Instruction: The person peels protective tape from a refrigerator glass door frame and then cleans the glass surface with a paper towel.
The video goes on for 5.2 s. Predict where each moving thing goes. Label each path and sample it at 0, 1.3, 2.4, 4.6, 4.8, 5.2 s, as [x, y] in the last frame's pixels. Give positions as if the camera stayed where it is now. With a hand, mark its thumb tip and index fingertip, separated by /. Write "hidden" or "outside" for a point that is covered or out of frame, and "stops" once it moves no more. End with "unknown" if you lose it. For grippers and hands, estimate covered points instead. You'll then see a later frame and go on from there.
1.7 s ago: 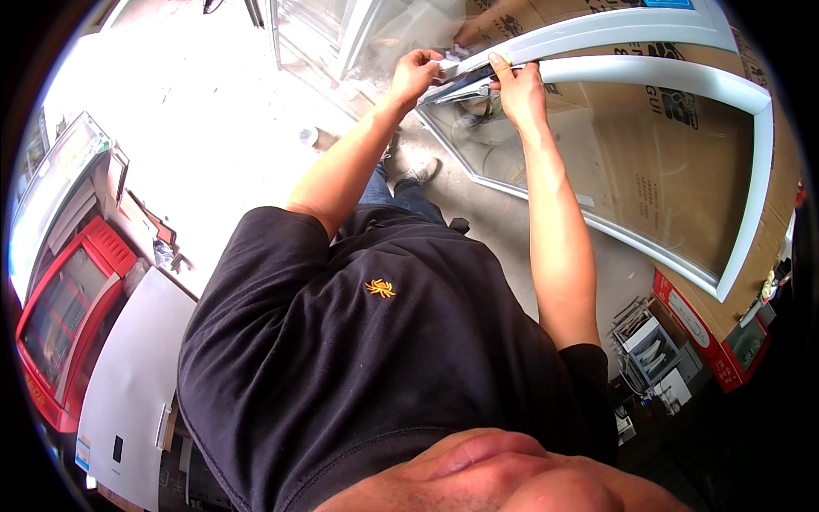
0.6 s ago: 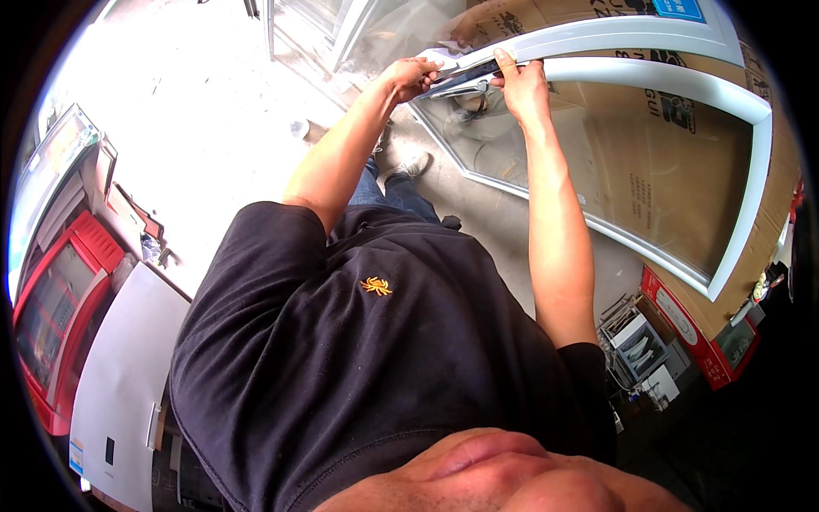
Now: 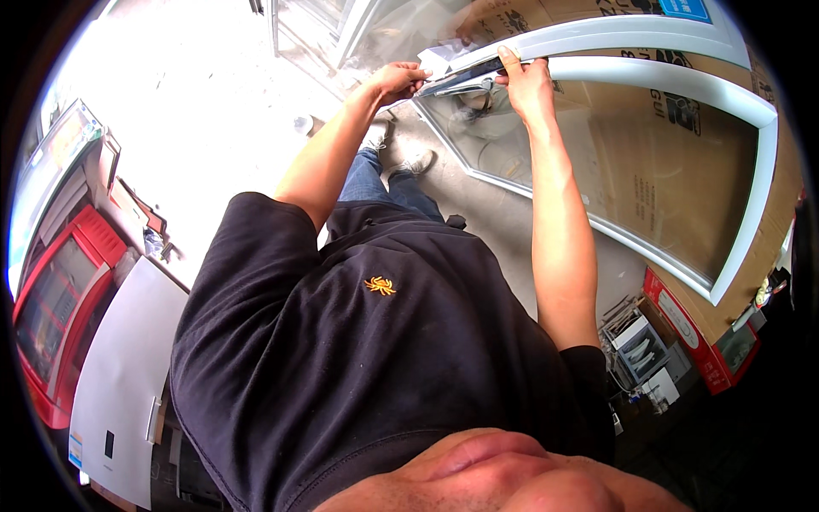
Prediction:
small white printed blade wrapper: [434, 63] [287, 160] [467, 247] [135, 255] [123, 230] [92, 148]
left hand: [431, 74]/[426, 78] [288, 165]/[286, 170] [448, 253]/[458, 238] [133, 282]/[129, 268] [117, 256]/[116, 247] [76, 170]/[76, 166]
right hand: [502, 49]/[519, 58] [494, 49]/[511, 62] [477, 240]/[476, 233] [140, 232]/[142, 226] [127, 205]/[130, 202] [114, 127]/[115, 127]

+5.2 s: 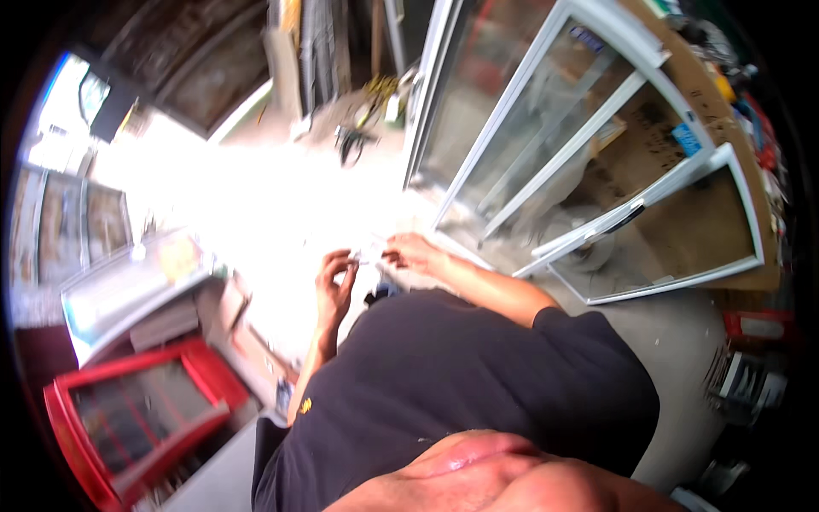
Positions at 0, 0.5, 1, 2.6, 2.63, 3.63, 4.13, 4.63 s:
small white printed blade wrapper: [366, 253] [372, 184] [335, 134] [381, 71] [380, 70] [373, 70] stops
flat metal scraper blade: hidden hidden hidden outside [422, 5] [364, 41] [401, 8] [420, 4]
left hand: [355, 265]/[355, 260] [340, 160]/[341, 157] [329, 89]/[327, 86] [339, 35]/[336, 41] [342, 30]/[340, 36] [366, 34]/[369, 38] [360, 31]/[359, 40] [410, 10]/[411, 16]
right hand: [386, 246]/[384, 247] [380, 166]/[378, 166] [402, 65]/[403, 63] outside outside [374, 26]/[376, 27] outside [436, 2]/[433, 2]

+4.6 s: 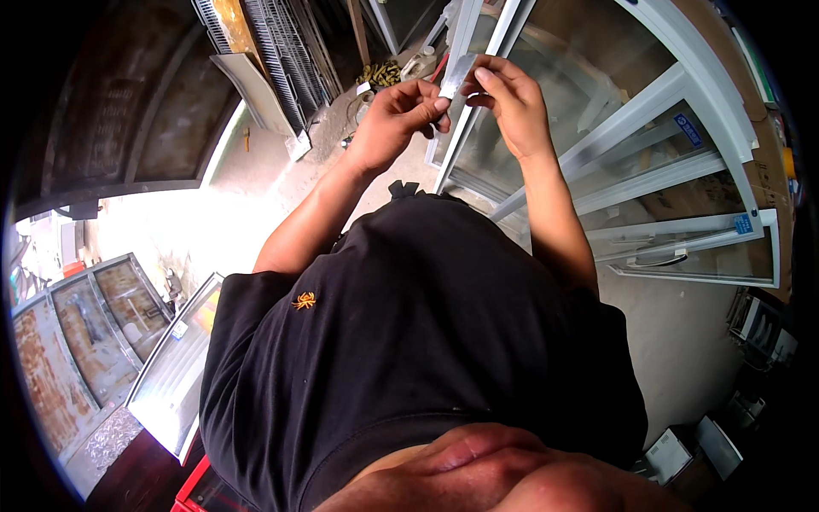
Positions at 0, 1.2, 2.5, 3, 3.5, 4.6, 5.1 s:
flat metal scraper blade: [456, 79] [418, 107] [397, 116] [418, 116] [428, 119] [554, 224] [578, 267]
left hand: [445, 101]/[445, 106] [405, 128]/[401, 130] [384, 136]/[386, 138] [409, 151]/[406, 139] [418, 147]/[417, 138] [528, 218]/[530, 233] [575, 127]/[578, 125]
right hand: [485, 73]/[474, 64] [429, 113]/[435, 105] [457, 86]/[464, 83] [418, 132]/[422, 134] [504, 78]/[490, 94] [552, 233]/[545, 228] [577, 271]/[574, 265]

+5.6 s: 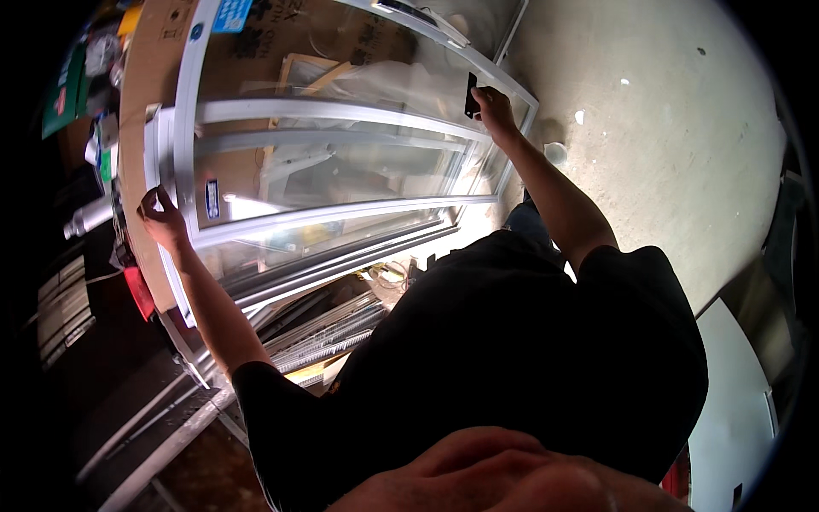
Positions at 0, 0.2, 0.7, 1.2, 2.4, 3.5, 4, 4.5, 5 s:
flat metal scraper blade: [471, 95] [467, 87] [438, 73] [434, 69] [423, 64] [408, 50] [404, 50] [398, 51] [282, 4]
left hand: [162, 186]/[157, 189] [163, 169]/[158, 178] [156, 180]/[153, 184] [154, 185]/[151, 190] [159, 186]/[153, 188] [160, 181]/[156, 183] [159, 181]/[154, 185] [162, 188]/[153, 184] [165, 172]/[158, 173]
right hand: [473, 91]/[470, 95] [469, 82]/[469, 84] [443, 65]/[444, 69] [438, 60]/[439, 65] [424, 55]/[426, 55] [412, 41]/[412, 45] [411, 41]/[410, 44] [399, 40]/[401, 41] outside

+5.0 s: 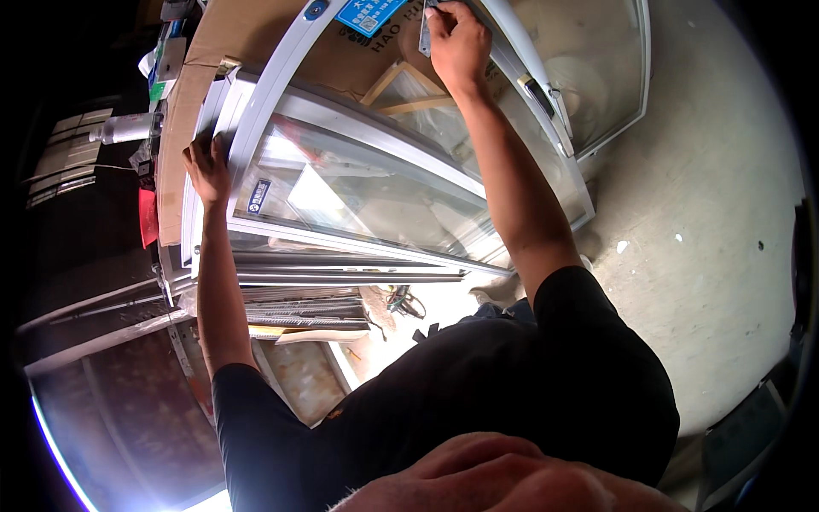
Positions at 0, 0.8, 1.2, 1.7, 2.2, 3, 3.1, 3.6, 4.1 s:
flat metal scraper blade: [426, 28] [421, 23] [407, 46] [408, 26] [399, 23] [411, 6] [407, 4] [413, 6] [414, 19]
left hand: [217, 138]/[209, 131] [220, 136]/[209, 132] [221, 136]/[210, 132] [237, 114]/[223, 113] outside outside outside [377, 22]/[364, 22] [425, 209]/[419, 203]
right hand: [437, 7]/[439, 7] [429, 4]/[431, 1] [405, 33]/[413, 29] [411, 8]/[420, 8] [403, 14]/[408, 9] [419, 7]/[429, 2] outside stops

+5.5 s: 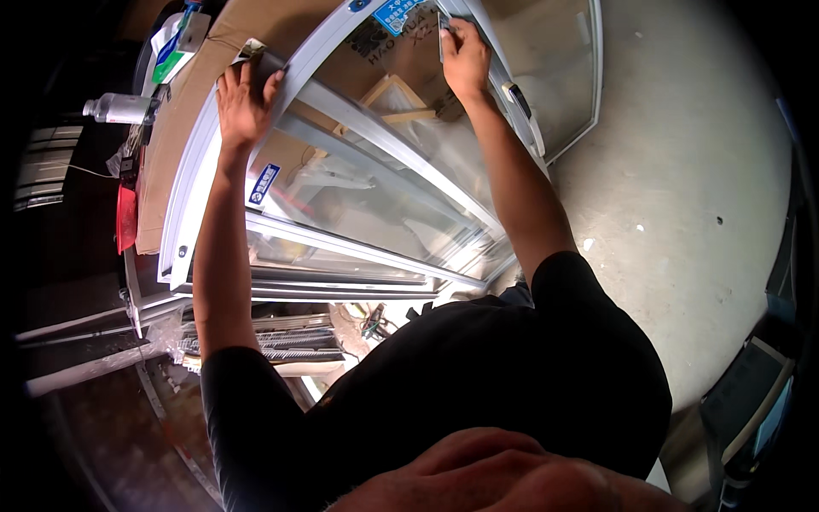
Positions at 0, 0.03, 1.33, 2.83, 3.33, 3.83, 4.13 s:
flat metal scraper blade: [443, 37] [442, 34] [406, 31] [424, 26] [422, 23] [421, 20] [412, 38]
right hand: [445, 36]/[454, 28] [443, 34]/[452, 26] [416, 37]/[422, 26] [429, 8]/outside [426, 12]/[428, 4] [425, 16]/[428, 7] [419, 41]/[422, 29]

